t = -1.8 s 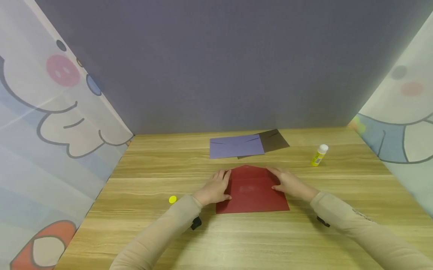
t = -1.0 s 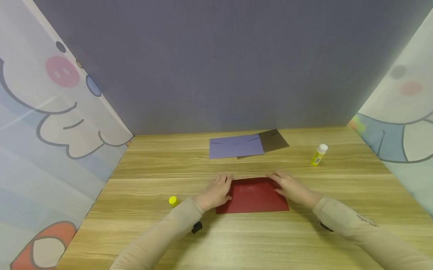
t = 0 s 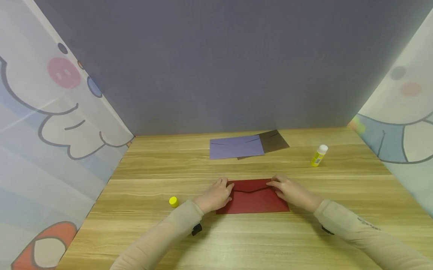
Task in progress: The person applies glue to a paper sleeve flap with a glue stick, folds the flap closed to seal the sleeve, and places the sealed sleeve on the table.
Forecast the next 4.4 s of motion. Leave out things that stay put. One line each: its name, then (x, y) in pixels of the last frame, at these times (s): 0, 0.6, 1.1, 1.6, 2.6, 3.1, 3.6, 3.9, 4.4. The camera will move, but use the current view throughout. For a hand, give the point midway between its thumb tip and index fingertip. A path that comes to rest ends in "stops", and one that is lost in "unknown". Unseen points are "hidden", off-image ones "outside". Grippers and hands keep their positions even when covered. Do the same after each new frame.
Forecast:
right hand: (274, 191) (274, 191) (268, 191) (251, 197) (252, 201) (259, 200) (255, 197) (246, 201) (246, 203)

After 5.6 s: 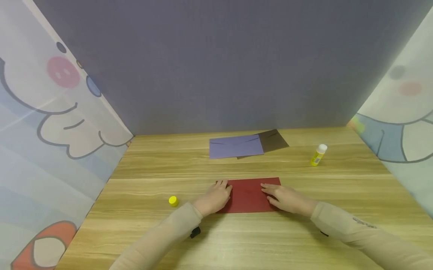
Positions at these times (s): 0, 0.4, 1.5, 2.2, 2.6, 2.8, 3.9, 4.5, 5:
red paper envelope: (252, 195) (251, 195) (251, 195) (247, 195) (244, 187) (242, 180) (228, 145) (225, 144) (224, 146)
left hand: (231, 196) (227, 198) (215, 194) (214, 199) (212, 186) (210, 177) (197, 144) (196, 144) (198, 147)
right hand: (268, 198) (273, 195) (288, 189) (288, 188) (282, 184) (280, 179) (259, 143) (252, 143) (250, 146)

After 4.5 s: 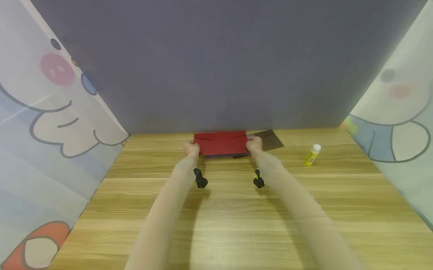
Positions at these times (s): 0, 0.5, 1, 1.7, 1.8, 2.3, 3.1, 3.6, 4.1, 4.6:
left hand: (193, 143) (194, 147) (195, 150) (198, 153) (199, 153) (214, 148) (235, 158) (233, 167) (231, 171) (229, 174)
right hand: (248, 143) (246, 146) (245, 149) (242, 151) (242, 151) (250, 152) (290, 141) (318, 141) (322, 147) (317, 153)

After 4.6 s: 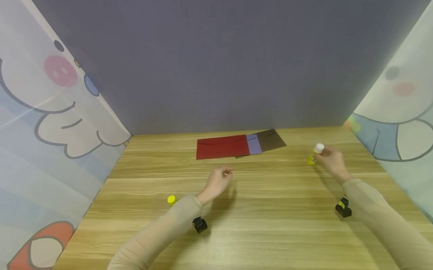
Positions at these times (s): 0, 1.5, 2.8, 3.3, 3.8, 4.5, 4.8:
yellow and white glue stick: (315, 154) (287, 154) (261, 169) stops
left hand: (232, 174) (236, 175) (253, 182) (253, 184) (253, 186) (253, 183) (249, 177)
right hand: (321, 152) (294, 153) (266, 168) stops

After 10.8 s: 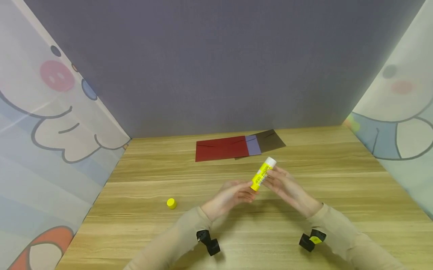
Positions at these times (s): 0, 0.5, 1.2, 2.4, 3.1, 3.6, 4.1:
yellow and white glue stick: (263, 174) (267, 174) (275, 177) (281, 181) (278, 182) (274, 181) (270, 185)
yellow glue stick cap: (171, 203) (171, 203) (171, 203) (171, 202) (173, 198) (191, 184) (214, 178)
left hand: (255, 190) (236, 190) (189, 193) (172, 206) (174, 201) (189, 186) (212, 178)
right hand: (266, 170) (271, 171) (279, 173) (283, 179) (279, 179) (273, 178) (266, 183)

